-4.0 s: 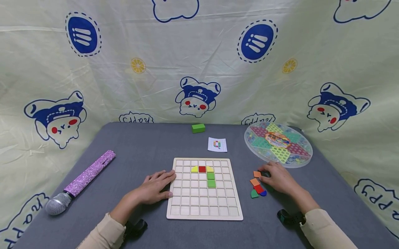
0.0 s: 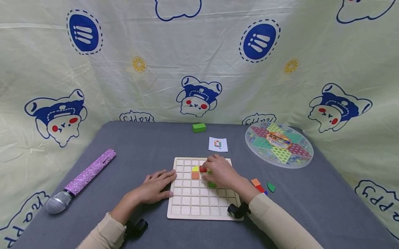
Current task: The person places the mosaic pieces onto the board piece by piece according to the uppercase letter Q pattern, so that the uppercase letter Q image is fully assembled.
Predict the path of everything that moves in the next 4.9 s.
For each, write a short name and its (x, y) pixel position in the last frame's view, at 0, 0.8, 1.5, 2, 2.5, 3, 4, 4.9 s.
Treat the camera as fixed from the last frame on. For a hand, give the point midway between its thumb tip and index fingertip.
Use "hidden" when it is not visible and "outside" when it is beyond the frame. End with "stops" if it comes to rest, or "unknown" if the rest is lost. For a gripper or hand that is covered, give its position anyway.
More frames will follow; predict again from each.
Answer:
orange square tile: (256, 182) (255, 182) (255, 181) (256, 182) (256, 182) (256, 181) (210, 181) (195, 182)
right hand: (209, 173) (247, 175) (259, 178) (262, 181) (265, 183) (264, 182) (219, 181) (206, 181)

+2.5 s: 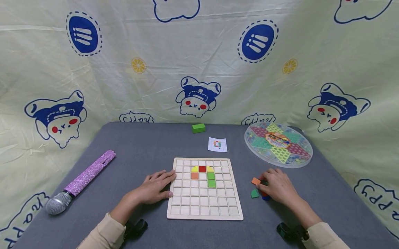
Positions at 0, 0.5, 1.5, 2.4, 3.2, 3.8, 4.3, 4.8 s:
orange square tile: (256, 181) (255, 180) (209, 181) (195, 182) stops
right hand: (264, 183) (263, 182) (219, 181) (205, 181) (205, 181) (215, 179) (237, 182) (254, 191)

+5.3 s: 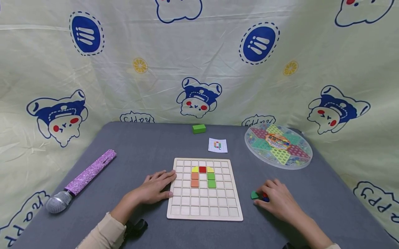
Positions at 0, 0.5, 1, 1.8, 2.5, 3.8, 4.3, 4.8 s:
green quarter-circle tile: (254, 196) (254, 195) (252, 196) (245, 191) (213, 192) (195, 191) stops
right hand: (261, 197) (261, 198) (258, 197) (253, 192) (222, 191) (205, 190) (205, 190) (216, 188)

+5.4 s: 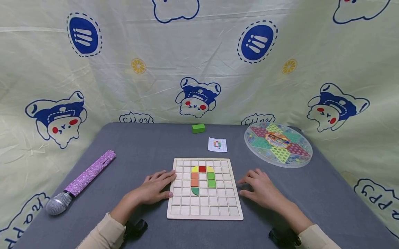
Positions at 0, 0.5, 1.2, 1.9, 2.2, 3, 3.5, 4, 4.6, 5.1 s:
red square tile: (266, 192) (266, 192) (266, 192) (265, 191) (265, 192) (248, 190) (224, 192) (210, 191) (204, 192) (204, 191)
right hand: (245, 187) (263, 189) (274, 191) (270, 190) (271, 191) (255, 190) (231, 191) (218, 191) (212, 190) (212, 190)

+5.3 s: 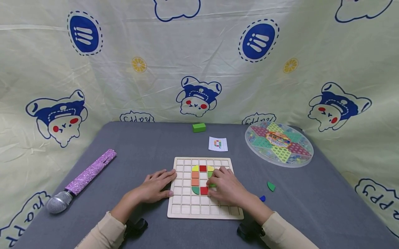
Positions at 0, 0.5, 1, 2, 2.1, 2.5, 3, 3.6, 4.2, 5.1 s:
green quarter-circle tile: (271, 186) (271, 186) (271, 186) (271, 187) (271, 186) (268, 185) (265, 185) (259, 185) (231, 190) (213, 190)
right hand: (215, 188) (240, 183) (267, 185) (279, 190) (279, 190) (274, 187) (270, 186) (264, 186) (236, 190) (219, 189)

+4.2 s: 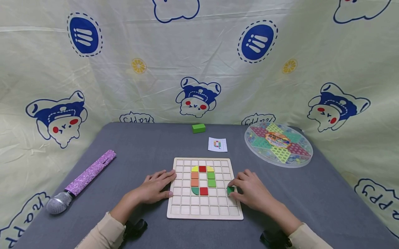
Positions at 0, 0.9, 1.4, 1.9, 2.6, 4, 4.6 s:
green quarter-circle tile: (230, 190) (212, 190) stops
right hand: (235, 190) (218, 189) (218, 190) (234, 188) (261, 193) (267, 201) (264, 200)

